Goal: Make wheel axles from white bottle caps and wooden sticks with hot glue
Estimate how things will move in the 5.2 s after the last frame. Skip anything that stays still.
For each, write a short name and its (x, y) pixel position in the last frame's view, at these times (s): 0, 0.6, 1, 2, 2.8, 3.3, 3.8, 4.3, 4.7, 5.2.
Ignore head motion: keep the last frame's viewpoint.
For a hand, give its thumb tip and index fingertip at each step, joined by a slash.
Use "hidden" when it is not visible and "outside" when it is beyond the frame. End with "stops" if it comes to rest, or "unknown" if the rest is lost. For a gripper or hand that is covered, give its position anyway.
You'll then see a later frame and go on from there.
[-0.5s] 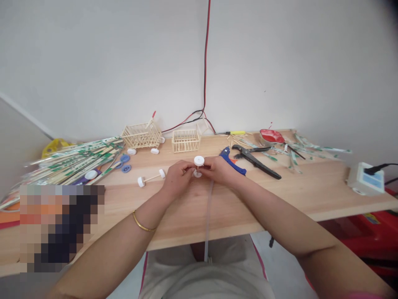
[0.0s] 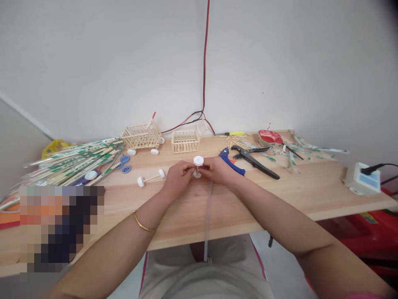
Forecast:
left hand: (192, 169)/(198, 167) (192, 170)/(198, 168) (197, 175)/(197, 161) (198, 176)/(200, 164) (199, 176)/(200, 164) (197, 171)/(198, 162) (196, 168)/(199, 166) stops
right hand: (199, 170)/(197, 173) (200, 170)/(199, 173) (200, 170)/(197, 173) (200, 171)/(196, 171) (200, 172)/(198, 171) (199, 171)/(198, 172) (199, 170)/(200, 173) (207, 181)/(207, 183) (198, 184)/(199, 185) (196, 185)/(196, 184)

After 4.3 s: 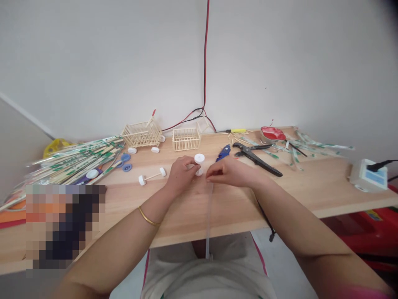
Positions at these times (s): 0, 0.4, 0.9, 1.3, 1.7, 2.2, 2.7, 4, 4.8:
left hand: (198, 166)/(198, 166) (198, 166)/(200, 165) (197, 165)/(198, 165) (197, 167)/(198, 167) (197, 166)/(199, 165) (197, 167)/(200, 166) (197, 167)/(199, 166) (189, 158)/(182, 172) (187, 158)/(184, 172)
right hand: (208, 179)/(208, 181) (199, 182)/(200, 183) (197, 183)/(197, 182) (216, 173)/(217, 177) (207, 166)/(203, 168) (204, 165)/(206, 169) (202, 165)/(206, 169) (198, 166)/(203, 168) (199, 167)/(203, 170)

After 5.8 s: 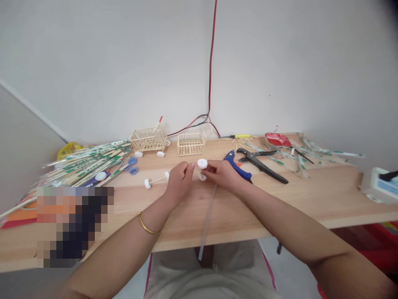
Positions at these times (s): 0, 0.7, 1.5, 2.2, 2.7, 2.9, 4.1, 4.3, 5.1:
left hand: (193, 164)/(189, 176) (194, 164)/(190, 178) (194, 166)/(191, 167) (192, 164)/(192, 174) stops

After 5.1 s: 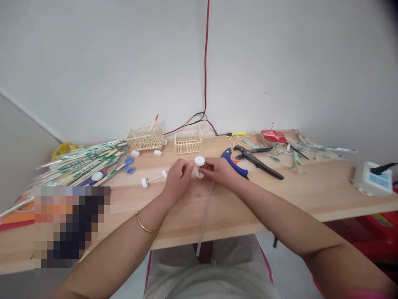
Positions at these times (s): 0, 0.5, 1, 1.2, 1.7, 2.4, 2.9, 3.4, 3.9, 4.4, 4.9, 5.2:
left hand: (191, 165)/(189, 171) (199, 178)/(194, 165) (199, 176)/(199, 165) (201, 178)/(199, 167) (200, 176)/(200, 168) (196, 174)/(197, 164) (193, 173)/(194, 164) (194, 172)/(196, 164) (191, 173)/(195, 165) (187, 174)/(194, 169) stops
right hand: (201, 170)/(204, 173) (202, 171)/(203, 172) (199, 170)/(201, 172) (198, 169)/(199, 171) (198, 170)/(196, 169) (200, 170)/(199, 166) (203, 167)/(204, 164) (207, 165)/(206, 159) (204, 169)/(200, 169) (200, 170)/(197, 171) stops

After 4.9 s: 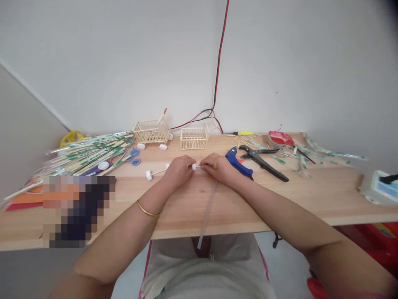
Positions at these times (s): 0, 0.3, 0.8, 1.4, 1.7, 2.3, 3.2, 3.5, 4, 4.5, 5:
wooden axle with two white bottle caps: (202, 167) (202, 167) (202, 166) (203, 164) (202, 166) (202, 165) (200, 167) (200, 167) (199, 167) (197, 167) (156, 156)
left hand: (191, 169)/(198, 165) (191, 168)/(199, 166) (190, 168)/(198, 163) (190, 168)/(196, 162) (196, 172)/(200, 163) (201, 166)/(201, 171) (199, 173)/(199, 158) (190, 174)/(192, 156) (181, 149)/(180, 141) unknown
right hand: (204, 166)/(200, 168) (204, 166)/(199, 168) (203, 166)/(198, 166) (215, 167)/(211, 162) (215, 167)/(209, 161) (211, 168)/(204, 160) (209, 173)/(203, 159) (212, 175)/(204, 158) (203, 166)/(201, 164) (200, 166)/(199, 167) (164, 155)/(163, 157)

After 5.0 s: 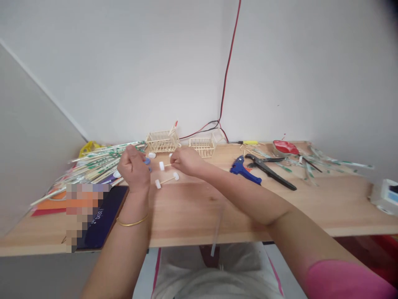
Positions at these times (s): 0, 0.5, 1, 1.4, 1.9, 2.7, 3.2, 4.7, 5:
wooden axle with two white bottle caps: (169, 165) (167, 175) stops
left hand: (128, 147)/(144, 160) (140, 149)/(152, 161) (182, 163)/(183, 172) (194, 167)/(193, 176) (197, 169)/(194, 178) (204, 174)/(205, 176) (200, 165)/(200, 167) (202, 155)/(201, 157) (182, 139)/(182, 143)
right hand: (176, 164)/(175, 166) (173, 163)/(171, 164) (210, 188)/(205, 189) (213, 185)/(210, 187) (210, 188)/(210, 187) (208, 188)/(208, 186) (221, 165)/(221, 164) (272, 174)/(277, 175) (274, 176)/(279, 179)

